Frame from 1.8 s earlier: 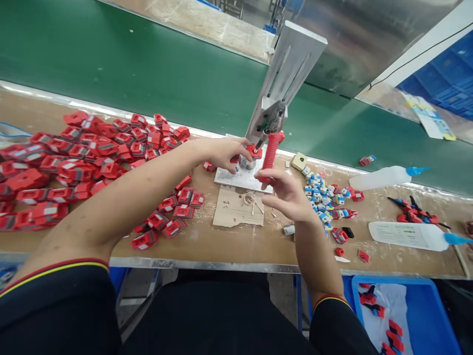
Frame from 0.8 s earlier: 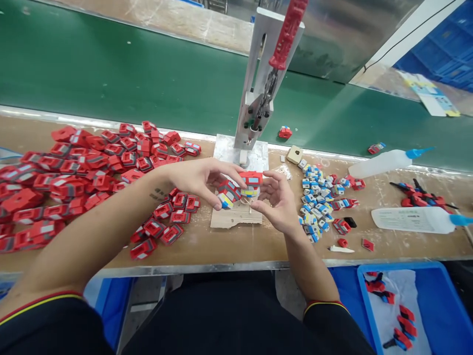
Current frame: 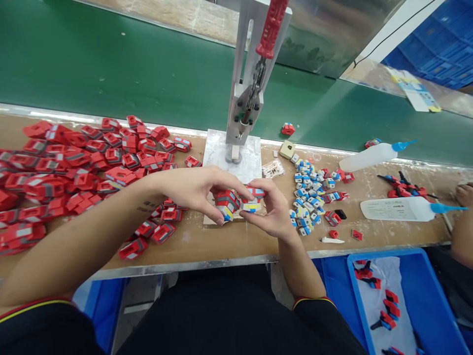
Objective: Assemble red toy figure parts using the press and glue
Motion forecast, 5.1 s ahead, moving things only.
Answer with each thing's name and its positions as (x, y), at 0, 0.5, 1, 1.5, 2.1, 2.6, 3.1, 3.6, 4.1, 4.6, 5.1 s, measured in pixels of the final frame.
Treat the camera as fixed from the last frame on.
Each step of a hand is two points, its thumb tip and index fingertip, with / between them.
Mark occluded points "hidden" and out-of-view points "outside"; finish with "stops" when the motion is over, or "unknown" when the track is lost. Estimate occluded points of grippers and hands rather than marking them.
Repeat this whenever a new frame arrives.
red press lever handle: (272, 26) (272, 26) (272, 26) (272, 26) (272, 26) (272, 26) (272, 26) (272, 26) (272, 26) (272, 26) (276, 3)
red toy figure with blue-yellow base: (228, 204) (228, 207) (229, 206) (231, 204) (230, 186) (222, 169) (227, 186) (235, 199) (237, 168) (234, 150) (237, 146)
red toy figure with blue-yellow base: (253, 198) (253, 204) (254, 202) (285, 202) (306, 195) (286, 190) hidden hidden hidden hidden hidden
left hand: (226, 220)/(253, 203) (227, 224)/(264, 199) (229, 224)/(264, 193) (230, 223)/(259, 186) (225, 200)/(240, 181) (225, 182)/(227, 160) (233, 205)/(232, 174) (238, 217)/(242, 182) (235, 182)/(241, 154) (232, 161)/(237, 140) (233, 155)/(239, 136)
right hand: (236, 214)/(245, 187) (237, 223)/(249, 195) (239, 221)/(252, 191) (280, 228)/(274, 189) (317, 207)/(295, 183) (279, 199)/(283, 182) (258, 204)/(263, 187) (234, 210)/(245, 198) (235, 175)/(238, 156) (238, 157)/(243, 142) (268, 14)/outside

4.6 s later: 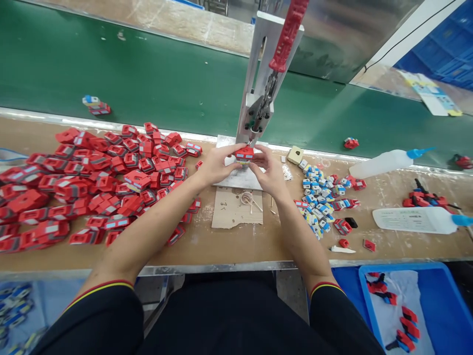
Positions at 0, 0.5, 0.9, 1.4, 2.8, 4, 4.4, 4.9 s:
red press lever handle: (289, 34) (291, 26) (294, 86) (266, 150) (271, 147) (258, 157) (249, 153) (253, 150)
right hand: (247, 163)/(253, 148) (284, 34)/outside (262, 98)/(269, 77) (257, 154)/(256, 141) (260, 152)/(262, 138) (250, 171)/(249, 152) (236, 168)/(241, 163) (282, 175)/(279, 162)

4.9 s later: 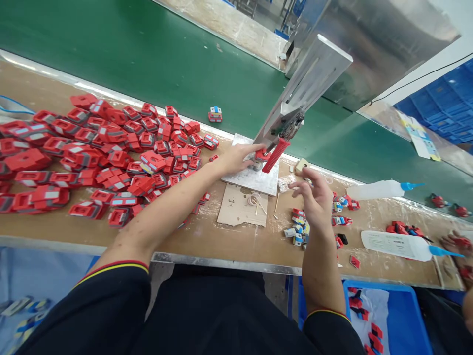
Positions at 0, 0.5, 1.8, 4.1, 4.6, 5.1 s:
red toy figure with blue-yellow base: hidden hidden (302, 249) (317, 270) (320, 272) (312, 264)
left hand: (251, 163)/(267, 147) (244, 214)/(256, 211) (305, 269)/(314, 235) (323, 261)/(317, 263) (322, 267)/(323, 262) (320, 277)/(320, 253)
right hand: (298, 184)/(296, 171) (289, 241)/(285, 225) (310, 271)/(322, 232) unknown

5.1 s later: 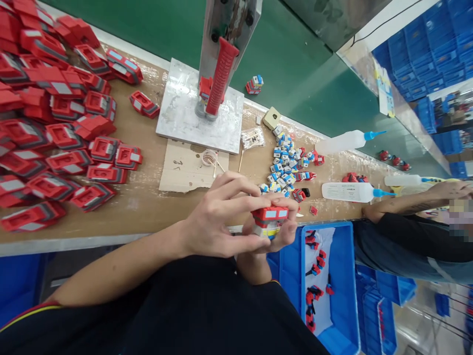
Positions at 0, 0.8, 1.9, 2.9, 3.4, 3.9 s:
red toy figure with blue-yellow base: (270, 221) (244, 203) (246, 177) (284, 113) (300, 86) (300, 86)
red toy body shell: hidden hidden hidden hidden (135, 116) (166, 131)
left hand: (272, 236)/(273, 211) (250, 228)/(237, 194) (236, 199)/(239, 201) (132, 159)/(144, 157) (151, 129)/(139, 98) (163, 138)/(165, 112)
right hand: (251, 212)/(244, 192) (234, 228)/(252, 196) (236, 199)/(243, 162) (280, 96)/(296, 59) (211, 167)/(206, 169) (206, 155)/(206, 160)

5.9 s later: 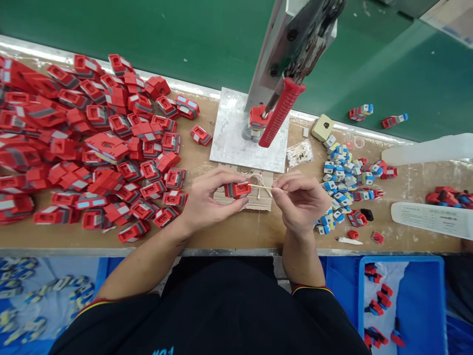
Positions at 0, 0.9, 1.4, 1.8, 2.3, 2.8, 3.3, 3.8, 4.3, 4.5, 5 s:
red toy body shell: (238, 189) (236, 182) (237, 182) (236, 181) (232, 179) (226, 168) (229, 170) (233, 182) (235, 173) (236, 172) (226, 173)
white, yellow and blue toy part: hidden hidden hidden hidden hidden hidden (337, 177) (275, 184) (247, 181) (245, 180) (233, 186)
wooden cotton swab: (262, 186) (261, 184) (252, 186) (254, 184) (262, 183) (272, 189) hidden hidden hidden hidden hidden
left hand: (248, 197)/(249, 183) (245, 188)/(246, 178) (243, 188)/(247, 178) (243, 187)/(246, 178) (236, 184)/(240, 171) (233, 178)/(225, 159) (239, 183)/(231, 162) (245, 196)/(237, 168) (235, 185)/(239, 163) (230, 186)/(240, 164) (238, 200)/(234, 171)
right hand: (275, 186)/(284, 195) (274, 183)/(282, 187) (258, 185)/(267, 189) (262, 182)/(271, 188) (261, 185)/(263, 187) (326, 174)/(322, 164) (322, 183)/(346, 164) (270, 204)/(274, 172) (234, 193)/(248, 176) (233, 192)/(245, 179) (235, 210)/(241, 179)

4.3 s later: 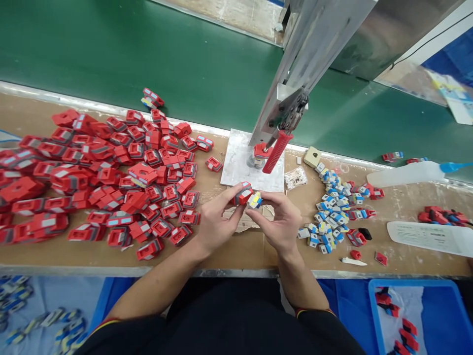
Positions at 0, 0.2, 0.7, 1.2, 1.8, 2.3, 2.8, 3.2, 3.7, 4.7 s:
red press lever handle: (276, 152) (276, 152) (276, 152) (276, 152) (276, 152) (276, 152) (296, 160) outside (363, 4) (363, 4)
red toy figure with blue-yellow base: (261, 152) (261, 152) (261, 152) (261, 152) (261, 152) (261, 152) (261, 152) (261, 152) (256, 182) (300, 189)
red toy body shell: (245, 193) (245, 193) (239, 193) (250, 215) (253, 220) (242, 183) (249, 165) (248, 164) (252, 207) (235, 152)
white, yellow and blue toy part: (255, 199) (253, 199) (244, 203) (253, 231) (255, 236) (241, 196) (246, 175) (244, 174) (238, 217) (232, 166)
left hand: (245, 203)/(247, 185) (240, 205)/(250, 186) (249, 214)/(245, 191) (251, 244)/(248, 209) (253, 249)/(249, 210) (243, 205)/(249, 180) (241, 180)/(255, 167) (240, 181)/(252, 164) (234, 238)/(251, 204) (237, 181)/(232, 148)
right hand: (244, 210)/(256, 195) (244, 209)/(253, 198) (246, 224)/(252, 197) (259, 241)/(250, 201) (250, 255)/(257, 208) (273, 209)/(267, 179) (317, 200)/(270, 170) outside/(382, 55) (256, 209)/(262, 181) (310, 198)/(341, 183)

